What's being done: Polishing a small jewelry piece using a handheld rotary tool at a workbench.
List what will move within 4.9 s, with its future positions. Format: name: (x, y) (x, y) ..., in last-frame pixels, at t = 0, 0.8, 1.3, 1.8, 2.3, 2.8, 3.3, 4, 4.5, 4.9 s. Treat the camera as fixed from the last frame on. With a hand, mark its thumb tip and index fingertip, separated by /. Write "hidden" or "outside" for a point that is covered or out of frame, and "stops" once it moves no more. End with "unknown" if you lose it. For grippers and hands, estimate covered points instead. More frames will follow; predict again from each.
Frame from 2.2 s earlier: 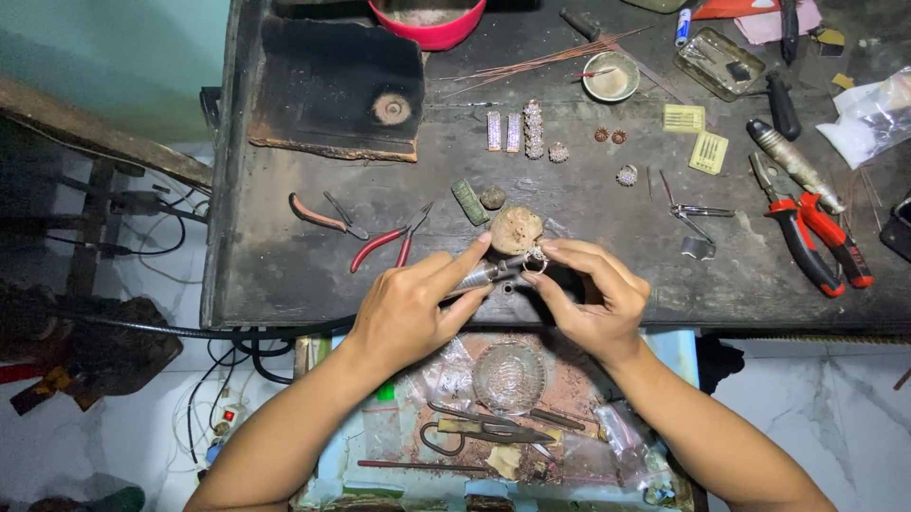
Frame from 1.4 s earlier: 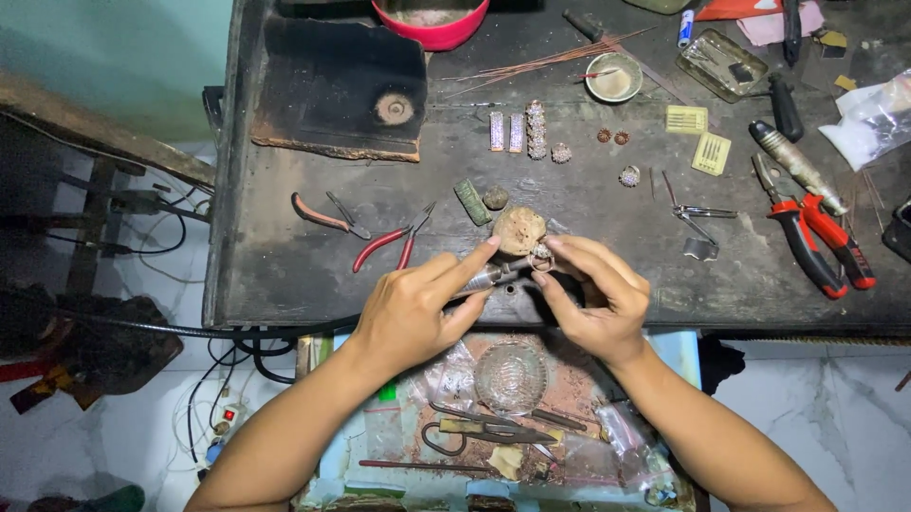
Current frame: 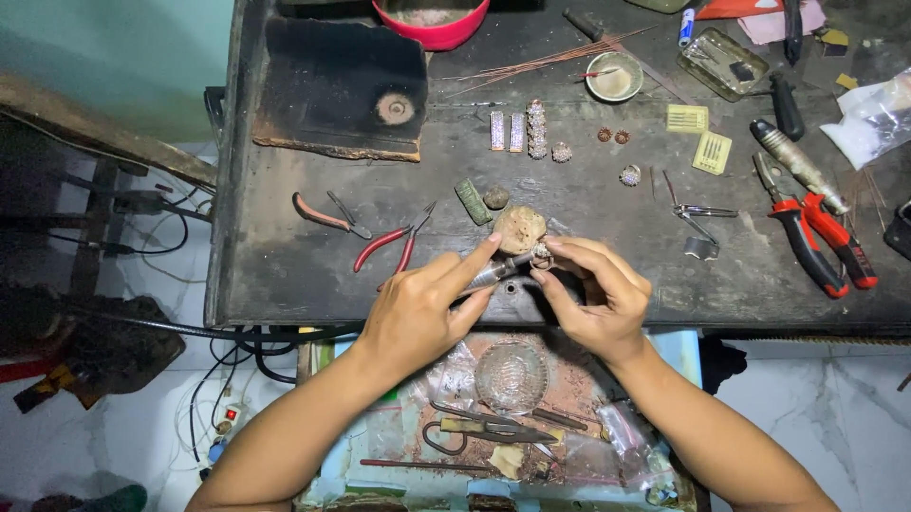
silver rotary tool handpiece: (488, 274) (488, 273) (488, 273) (487, 270) (488, 275) (487, 273) (489, 273) (484, 283) (409, 314) (397, 302)
ornate metal ring: (541, 257) (536, 257) (535, 258) (535, 257) (541, 259) (539, 258) (541, 256) (537, 261) (452, 285) (461, 285)
left hand: (486, 292)/(498, 248) (485, 294)/(496, 246) (483, 295)/(494, 247) (485, 291)/(495, 246) (484, 296)/(496, 250) (483, 293)/(495, 250) (484, 293)/(495, 248) (482, 300)/(492, 255) (413, 330)/(407, 281) (410, 310)/(400, 263)
right hand: (537, 265)/(551, 246) (530, 267)/(550, 253) (528, 266)/(549, 253) (527, 268)/(550, 254) (533, 270)/(552, 254) (532, 269)/(550, 251) (537, 269)/(555, 249) (533, 273)/(550, 251) (452, 302)/(457, 273) (463, 297)/(467, 269)

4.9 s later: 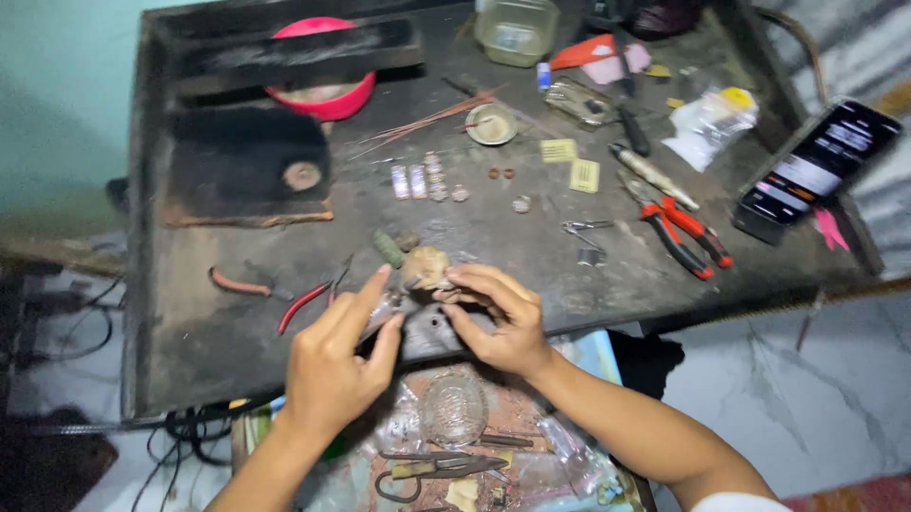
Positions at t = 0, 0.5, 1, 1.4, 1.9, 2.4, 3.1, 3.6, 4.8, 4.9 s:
silver rotary tool handpiece: (382, 309) (461, 291) (460, 290) (463, 290) stops
ornate metal ring: (446, 293) (516, 272) (513, 272) (513, 272) (512, 271) (511, 271) (515, 272) stops
left hand: (395, 317)/(386, 270) (462, 309)/(470, 264) stops
right hand: (447, 305)/(452, 278) (512, 280)/(526, 258) (508, 279)/(526, 265) (507, 279)/(525, 265) (505, 279)/(524, 263) (506, 280)/(523, 263) (514, 281)/(527, 259) (514, 282)/(527, 261) (522, 282)/(533, 255) (522, 281)/(531, 255)

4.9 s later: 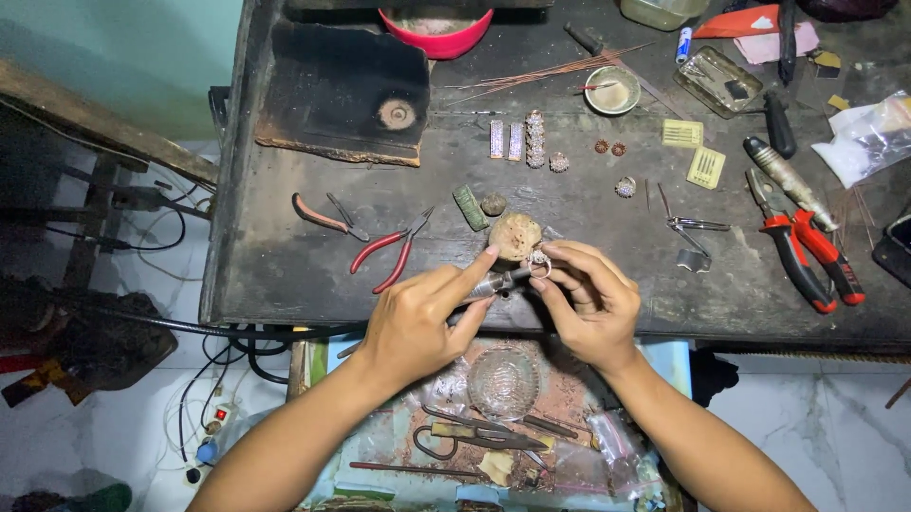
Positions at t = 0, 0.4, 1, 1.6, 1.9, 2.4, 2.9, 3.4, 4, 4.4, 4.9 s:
left hand: (483, 302)/(493, 259) (483, 303)/(493, 258) (480, 302)/(490, 256) (481, 301)/(490, 257) (476, 296)/(482, 250) (471, 296)/(477, 251) (477, 302)/(478, 273) stops
right hand: (541, 277)/(550, 250) (539, 276)/(551, 251) (538, 276)/(548, 252) (539, 275)/(549, 251) (531, 282)/(544, 258) (530, 285)/(541, 260) (533, 281)/(537, 255) (532, 272)/(544, 272) (529, 268)/(539, 268) (529, 268)/(538, 267) (534, 272)/(548, 269)

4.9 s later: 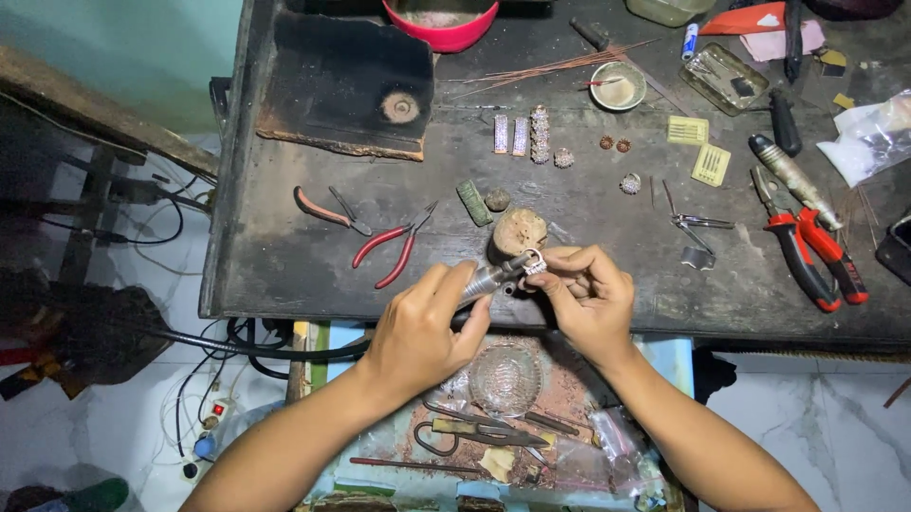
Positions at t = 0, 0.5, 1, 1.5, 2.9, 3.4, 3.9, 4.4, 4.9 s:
left hand: (487, 299)/(481, 270) (489, 302)/(480, 274) (488, 304)/(479, 274) (489, 295)/(482, 262) (481, 300)/(484, 270) (481, 304)/(487, 276) (486, 297)/(503, 249) stops

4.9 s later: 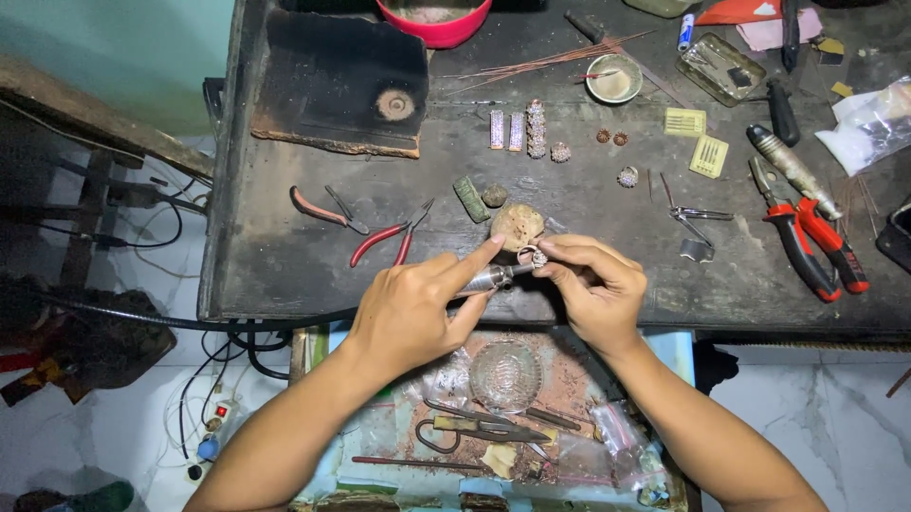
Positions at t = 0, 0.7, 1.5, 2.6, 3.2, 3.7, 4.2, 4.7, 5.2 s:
left hand: (483, 296)/(499, 247) (481, 293)/(498, 246) (474, 288)/(489, 242) (477, 290)/(491, 242) (484, 297)/(493, 241) (484, 298)/(491, 243) (485, 293)/(489, 240) (482, 288)/(476, 230) (484, 302)/(471, 280)
right hand: (533, 259)/(542, 251) (533, 259)/(543, 251) (533, 261)/(544, 254) (533, 262)/(542, 252) (529, 263)/(548, 264) (530, 260)/(546, 269) (527, 261)/(544, 271) (530, 263)/(547, 266) (528, 261)/(542, 261)

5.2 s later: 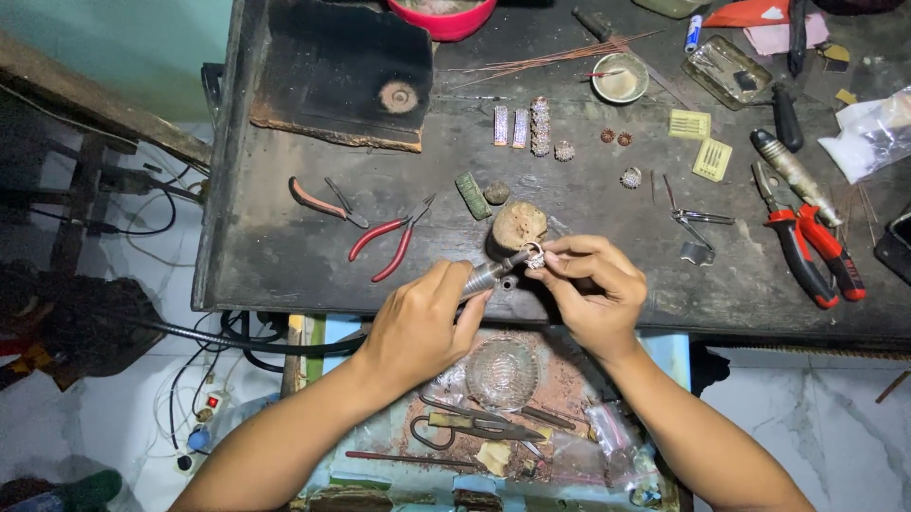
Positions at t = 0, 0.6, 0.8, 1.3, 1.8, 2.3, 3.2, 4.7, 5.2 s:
silver rotary tool handpiece: (481, 277) (480, 277) (483, 281) (484, 280) (483, 279) (482, 277) (485, 280) (476, 271) (459, 259)
left hand: (485, 300)/(473, 278) (483, 298)/(469, 280) (486, 300)/(473, 284) (486, 300)/(472, 282) (482, 300)/(471, 276) (481, 299)/(469, 274) (485, 301)/(475, 276) (477, 292)/(470, 269) (465, 277)/(455, 257)
right hand: (530, 260)/(544, 261) (534, 259)/(544, 260) (533, 257)/(543, 259) (534, 256)/(543, 254) (533, 261)/(544, 253) (534, 257)/(544, 254) (544, 253)/(544, 256) (545, 256)/(547, 261) (551, 262)/(554, 253)

